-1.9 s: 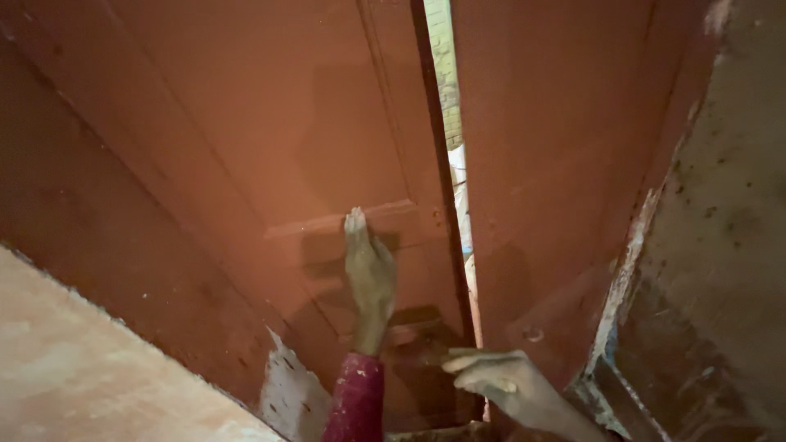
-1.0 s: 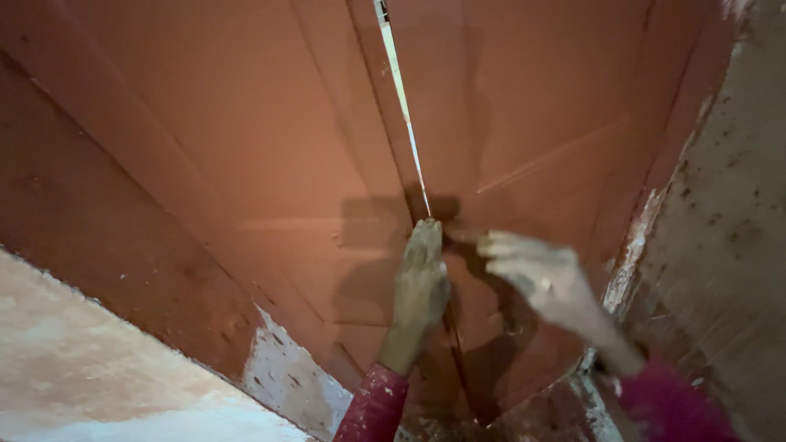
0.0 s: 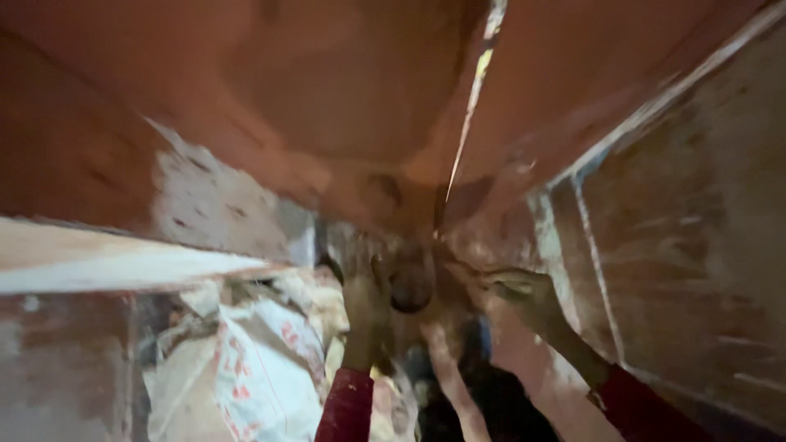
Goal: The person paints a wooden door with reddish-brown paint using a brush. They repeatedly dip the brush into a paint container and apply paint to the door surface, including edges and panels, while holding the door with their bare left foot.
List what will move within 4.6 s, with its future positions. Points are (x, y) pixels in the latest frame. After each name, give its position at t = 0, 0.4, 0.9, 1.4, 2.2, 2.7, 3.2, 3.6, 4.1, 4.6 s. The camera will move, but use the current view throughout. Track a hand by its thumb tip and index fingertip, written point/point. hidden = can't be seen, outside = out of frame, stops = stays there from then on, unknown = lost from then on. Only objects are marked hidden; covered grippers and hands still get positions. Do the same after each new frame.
paintbrush with pale handle: (476, 279) (443, 315) (415, 297) (419, 301) (437, 297) (551, 221) (764, 58) hidden outside hidden
reddish-brown door leaf with latch: (307, 80) (307, 80) (307, 80) (307, 80) (307, 80) (307, 80) (307, 80) outside outside outside
reddish-brown door leaf with ring pull: (571, 68) (571, 68) (571, 68) (571, 68) (571, 68) (571, 68) outside outside stops
left hand: (385, 267)/(366, 234) (380, 324)/(374, 310) (409, 333)/(395, 319) (408, 323)/(403, 319) (418, 333)/(414, 321) (490, 203)/(479, 180) (546, 62)/(522, 2) outside outside outside
right hand: (494, 287)/(488, 276) (442, 322)/(439, 316) (414, 302)/(413, 296) (424, 310)/(416, 302) (444, 311)/(438, 297) (574, 211)/(568, 193) (767, 97)/(771, 72) unknown

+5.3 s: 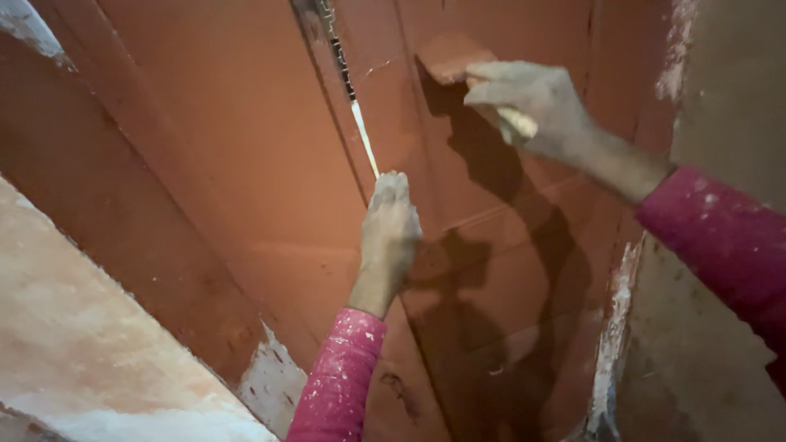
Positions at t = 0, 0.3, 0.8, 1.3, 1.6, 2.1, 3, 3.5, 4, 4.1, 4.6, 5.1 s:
paintbrush with pale handle: (476, 81) (500, 243) (514, 117) (513, 181) (485, 242) (502, 174) (526, 240) (527, 177) (485, 234) (513, 221) (525, 234) (567, 216)
reddish-brown door leaf with latch: (270, 196) (284, 203) (284, 203) (281, 202) (294, 195) stops
left hand: (408, 207)/(399, 176) (420, 212)/(415, 183) (423, 218)/(408, 184) (365, 243)/(358, 217) (414, 233)/(409, 197) (430, 212)/(418, 180) (446, 221)/(432, 185) (442, 226)/(438, 190) (439, 263)/(428, 226) (439, 260)/(427, 227) (440, 268)/(427, 234) (492, 257)/(475, 230)
right hand: (487, 114)/(472, 104) (508, 255)/(483, 247) (527, 134)/(514, 129) (527, 206)/(512, 197) (497, 247)/(480, 246) (517, 200)/(500, 194) (542, 243)/(523, 242) (536, 197)/(524, 194) (492, 240)/(491, 232) (518, 227)/(518, 221) (530, 251)/(524, 243) (572, 227)/(573, 217)

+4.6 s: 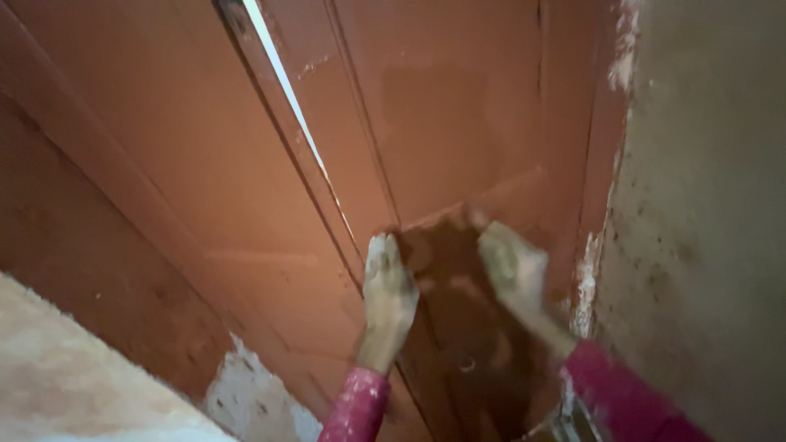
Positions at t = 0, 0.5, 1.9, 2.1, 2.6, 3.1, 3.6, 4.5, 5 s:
paintbrush with pale handle: (486, 231) (528, 211) (488, 157) (457, 54) (409, 216) (332, 74) (360, 202) (277, 272) (242, 251)
reddish-brown door leaf with latch: (227, 203) (227, 203) (227, 203) (227, 203) (195, 209) (185, 216) (209, 223) (208, 249) (213, 257)
reddish-brown door leaf with ring pull: (454, 166) (455, 164) (450, 144) (453, 145) (459, 175) stops
left hand: (404, 269)/(389, 235) (454, 256)/(436, 229) (430, 181)/(415, 138) (401, 179)/(384, 136) (338, 191)/(321, 151) (314, 192)/(301, 151) (300, 224)/(282, 187) (245, 259)/(233, 231) (240, 248)/(229, 217)
right hand: (491, 248)/(486, 240) (533, 221)/(534, 212) (497, 163)/(501, 163) (464, 66)/(460, 60) (424, 225)/(414, 226) (355, 97)/(341, 92) (382, 212)/(373, 217) (282, 292)/(271, 288) (233, 230)/(235, 234)

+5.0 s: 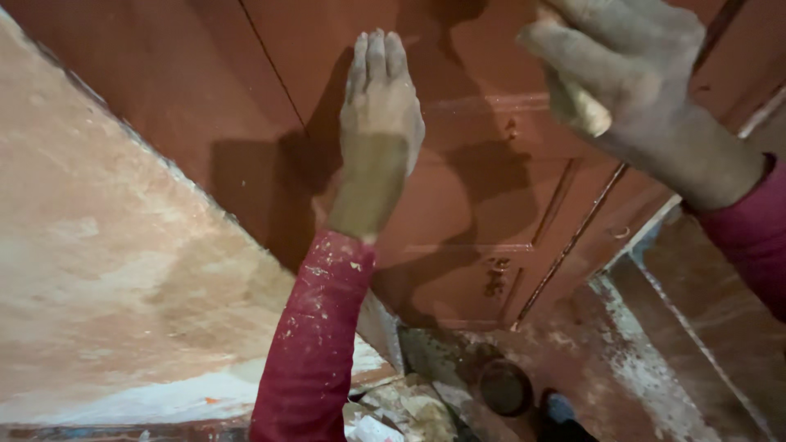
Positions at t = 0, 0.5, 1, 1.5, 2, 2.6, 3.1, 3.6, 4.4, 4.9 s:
paintbrush with pale handle: (562, 68) (517, 112) (523, 134) (409, 149) (310, 104) (277, 28) outside (678, 22) outside (590, 75)
reddish-brown door leaf with latch: (467, 92) (458, 128) (454, 155) (444, 137) (418, 68) (469, 34) (469, 34) (490, 21) (437, 6) (428, 89)
left hand: (402, 97)/(385, 39) (404, 112)/(395, 67) (408, 121)/(397, 79) (369, 156)/(342, 108) (337, 156)/(304, 113) (285, 123)/(251, 78) (314, 115)/(284, 72) (390, 111)/(373, 67) (414, 114)/(397, 75) (462, 197)/(445, 166)
right hand: (549, 25)/(540, 36) (531, 140)/(521, 135) (543, 152)/(532, 143) (429, 184)/(411, 151) (324, 117)/(304, 108) (285, 38)/(292, 40) outside (651, 45)/(662, 16) (592, 0)/outside (588, 88)/(583, 88)

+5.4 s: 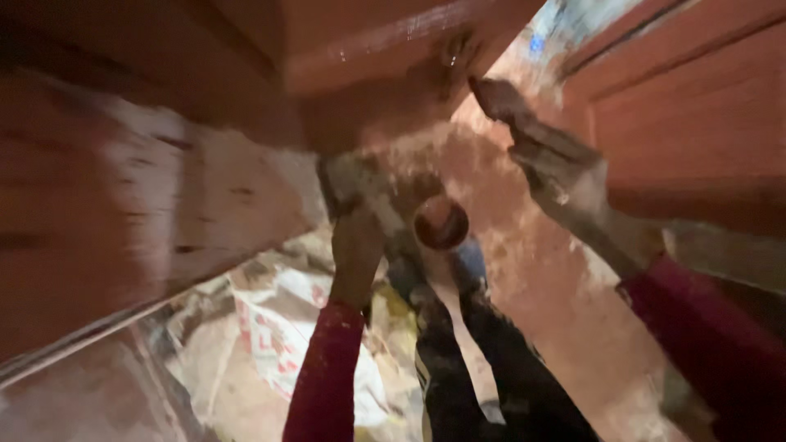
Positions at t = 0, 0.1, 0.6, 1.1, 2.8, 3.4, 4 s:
paintbrush with pale handle: (521, 129) (497, 180) (449, 232) (447, 243) hidden hidden hidden
left hand: (377, 226)/(374, 228) (393, 252)/(387, 245) (416, 259)/(410, 255) (425, 258)/(411, 250) (522, 46)/outside unknown
right hand: (530, 154)/(517, 148) (499, 195)/(495, 187) (456, 243)/(449, 237) (450, 257)/(441, 248) (645, 71)/(633, 52) unknown

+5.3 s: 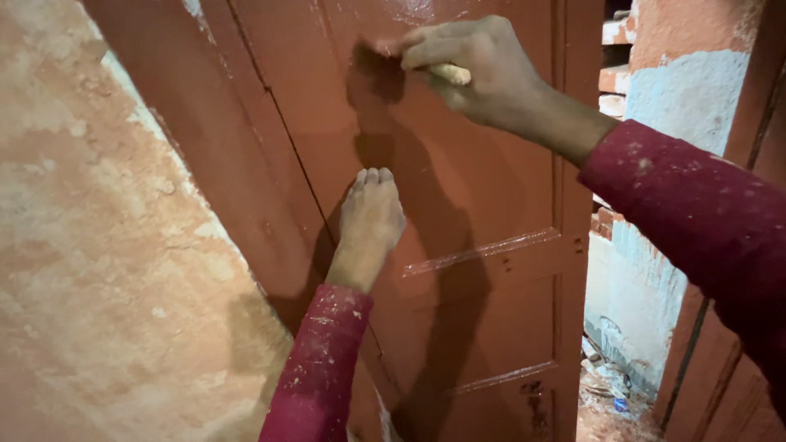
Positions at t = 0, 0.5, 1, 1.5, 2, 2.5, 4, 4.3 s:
paintbrush with pale handle: (411, 55) (420, 225) (437, 208) (540, 107) (589, 223) (607, 148) (619, 187) (598, 240)
reddish-brown door leaf with latch: (448, 196) (450, 206) (450, 202) (449, 201) (465, 199) (464, 203) (461, 212) (458, 211)
left hand: (390, 203)/(382, 181) (362, 211)/(357, 188) (377, 215)/(372, 191) (439, 201)/(432, 172) (474, 181)/(469, 148) (512, 185)/(508, 153) (535, 243)/(526, 220) (532, 256)/(528, 232)
right hand: (433, 81)/(415, 78) (444, 235)/(422, 235) (457, 226)/(433, 223) (551, 130)/(539, 126) (601, 228)/(580, 234) (622, 170)/(610, 169) (627, 195)/(616, 188) (617, 268)/(598, 253)

